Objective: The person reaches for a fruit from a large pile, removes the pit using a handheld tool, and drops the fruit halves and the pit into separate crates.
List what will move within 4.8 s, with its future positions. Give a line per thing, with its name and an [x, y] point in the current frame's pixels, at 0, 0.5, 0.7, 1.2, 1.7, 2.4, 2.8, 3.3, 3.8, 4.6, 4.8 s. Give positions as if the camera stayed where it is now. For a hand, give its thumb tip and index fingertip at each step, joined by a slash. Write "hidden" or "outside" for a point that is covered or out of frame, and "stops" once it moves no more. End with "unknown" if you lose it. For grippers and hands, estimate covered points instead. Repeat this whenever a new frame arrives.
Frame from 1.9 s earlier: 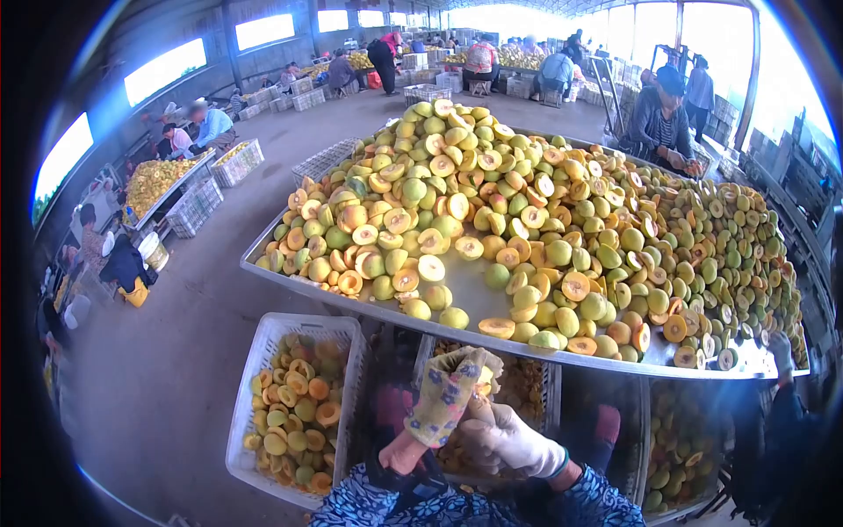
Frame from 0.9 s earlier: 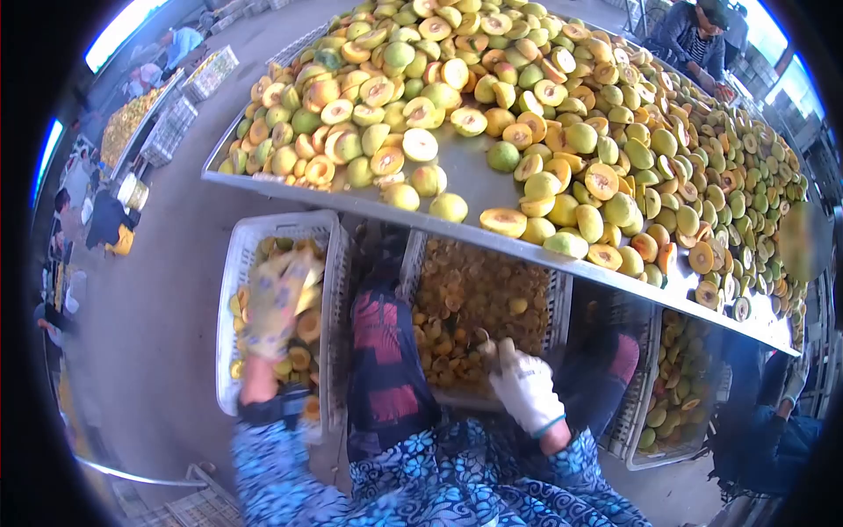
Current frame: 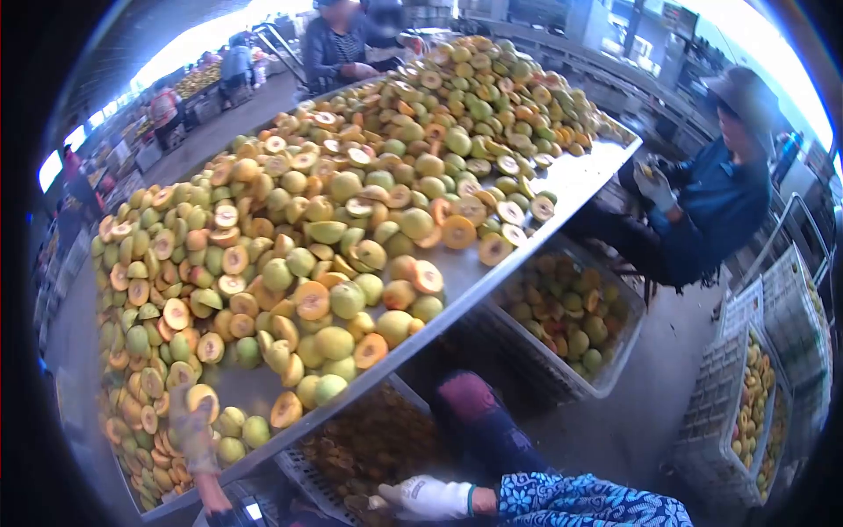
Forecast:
pitting tool with metal loop: [378, 502] [405, 466] [399, 491] [385, 510] [371, 492] [385, 472] [397, 499] [395, 504] [394, 510] outside outside
yellow peach half: [202, 401] [342, 491] [357, 496] [358, 512] [358, 483] [354, 462] [363, 471] [373, 482] [383, 491] outside [355, 526]
left hand: [208, 399]/[186, 377] [284, 495]/[322, 462] [310, 498]/[341, 468] [327, 516]/[335, 483] [329, 476]/[345, 457] [263, 472]/[297, 431] [366, 469]/[358, 457] [367, 459]/[363, 458] [373, 476]/[387, 477] [336, 523]/[361, 516] [340, 510]/[362, 511]
right hand: [397, 514]/[392, 500] [413, 495]/[409, 482] [407, 519]/[408, 505] outside/[384, 516] [375, 506]/[368, 501] [395, 496]/[376, 492] [402, 519]/[369, 507] [391, 510]/[388, 515] [398, 522]/outside outside outside

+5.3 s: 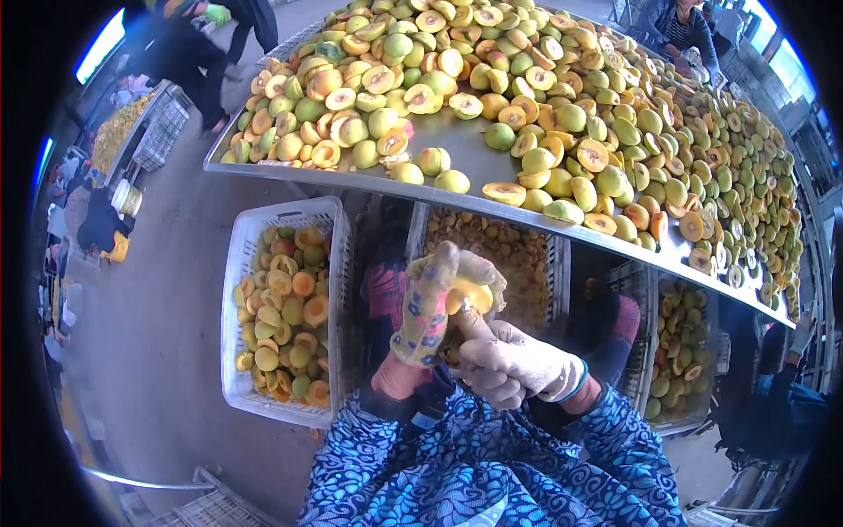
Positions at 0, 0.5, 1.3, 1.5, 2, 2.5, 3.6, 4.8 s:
pitting tool with metal loop: [470, 320] [429, 317] [413, 322] [414, 307] [419, 281] [531, 255] [531, 292] [477, 308]
yellow peach half: [468, 296] [429, 292] [415, 302] [413, 279] [423, 264] hidden hidden hidden
red-tinged peach half: [433, 162] [433, 162] [433, 162] [433, 162] [433, 162] [433, 162] [433, 162] [456, 285]
left hand: [442, 244]/[484, 270] [402, 246]/[444, 271] [401, 264]/[431, 283] [381, 235]/[419, 253] [410, 229]/[432, 243] [367, 244]/[363, 260] [460, 173]/[459, 158] [421, 242]/[474, 252]
right hand: [462, 344]/[497, 372] [424, 349]/[445, 360] [418, 343]/[432, 362] [409, 330]/[437, 351] [427, 298]/[436, 323] [549, 306]/[532, 270] [518, 302]/[513, 315] [464, 334]/[471, 315]

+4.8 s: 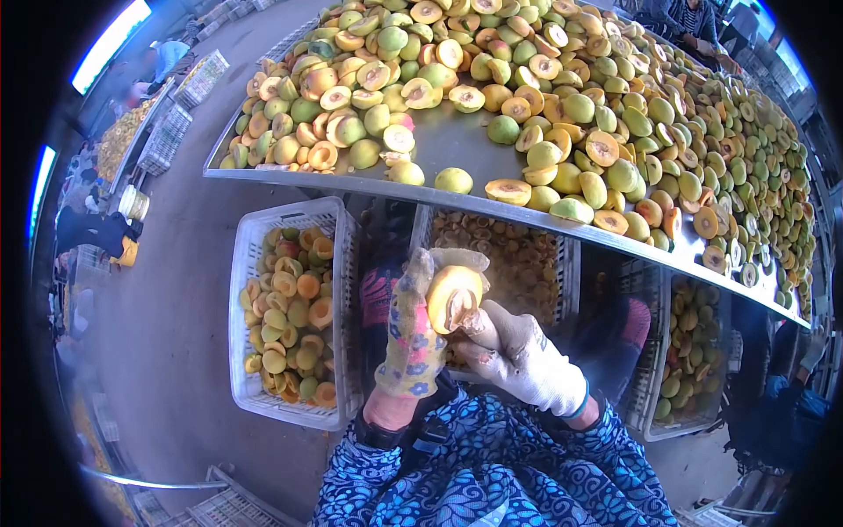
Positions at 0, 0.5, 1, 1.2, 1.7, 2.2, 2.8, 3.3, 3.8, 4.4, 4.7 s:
pitting tool with metal loop: [474, 323] [484, 333] [485, 340] [485, 343] [470, 343] [464, 373] [417, 326] [489, 336] [488, 292] [527, 315] [493, 328]
red-tinged peach half: [453, 298] [467, 312] [476, 315] [479, 319] [460, 320] [438, 312] [412, 302] hidden hidden hidden hidden
orange-fleshed peach half: [507, 191] [507, 191] [507, 191] [507, 191] [507, 191] [507, 191] [507, 191] [507, 191] [507, 191] [443, 224] [470, 300]
left hand: [412, 257]/[470, 264] [470, 284]/[482, 278] [470, 264]/[499, 293] [466, 272]/[500, 307] [447, 265]/[484, 315] [468, 335]/[472, 344] [375, 242]/[424, 280] [261, 253]/[251, 224] [458, 177]/[448, 143] [410, 197]/[448, 181] [422, 269]/[474, 260]
right hand: [461, 351]/[469, 329] [476, 354]/[476, 341] [476, 359]/[468, 360] [477, 367]/[468, 364] [464, 366]/[456, 367] [464, 398]/[471, 397] [425, 347]/[436, 366] [491, 352]/[489, 336] [479, 317]/[494, 311] [518, 341]/[515, 336] [474, 353]/[485, 336]

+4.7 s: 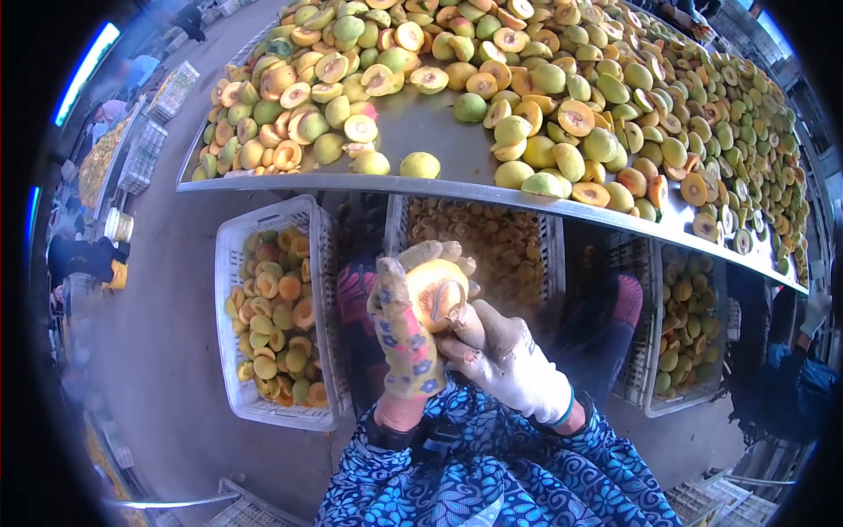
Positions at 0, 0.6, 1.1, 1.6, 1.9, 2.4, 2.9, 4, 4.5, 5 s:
pitting tool with metal loop: [464, 320] [469, 326] [480, 304] [483, 303] [452, 321] [466, 310] [437, 332] [427, 318] [462, 341] [460, 316]
orange-fleshed peach half: [435, 292] [462, 295] [484, 273] [233, 282] hidden hidden hidden hidden hidden hidden
yellow-green peach half: [420, 166] [420, 166] [420, 166] [420, 166] [420, 166] [394, 210] [411, 309] [422, 291] hidden hidden
yellow peach half: [360, 129] [360, 129] [360, 129] [360, 129] [360, 129] [360, 129] [360, 129] [360, 129] [360, 129] [389, 126]
left hand: [378, 265]/[437, 249] [423, 269]/[457, 264] [472, 240]/[495, 248] [219, 237]/[203, 210] [424, 164]/[411, 133] [345, 162]/[405, 163] [372, 292]/[414, 267] [401, 251]/[442, 273] [208, 211]/[202, 189] [394, 134]/[385, 110]
right hand: [444, 348]/[457, 328] [459, 355]/[455, 341] [497, 332]/[491, 354] [487, 324]/[499, 312] [461, 346]/[472, 331] [461, 337]/[462, 324] [420, 355]/[436, 344] [453, 335]/[453, 365] [472, 360]/[481, 346] [469, 342]/[480, 328]

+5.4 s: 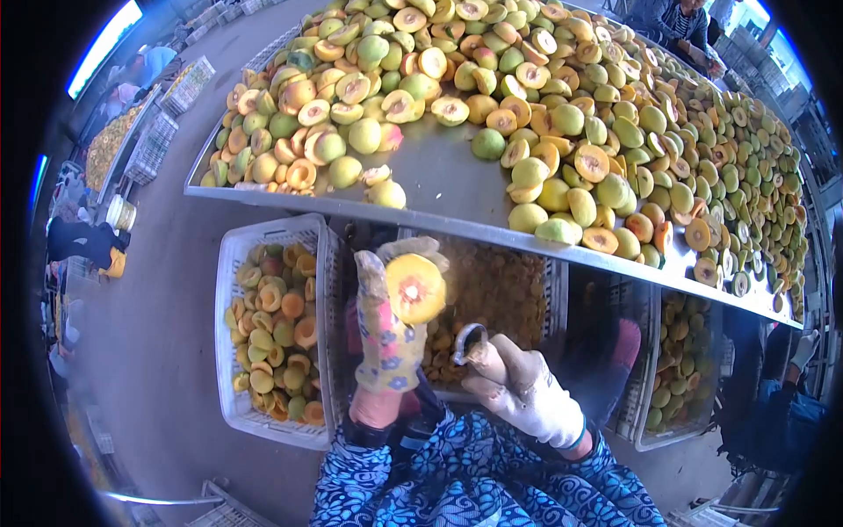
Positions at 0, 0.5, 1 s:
pitting tool with metal loop: [479, 353] [458, 380] [477, 365]
yellow peach half: [412, 289] [440, 358] [458, 348]
left hand: [357, 258]/[421, 247] [400, 344]/[449, 316] [473, 328]/[493, 330]
right hand: [468, 382]/[482, 367] [444, 408]/[458, 390] [471, 395]/[471, 387]

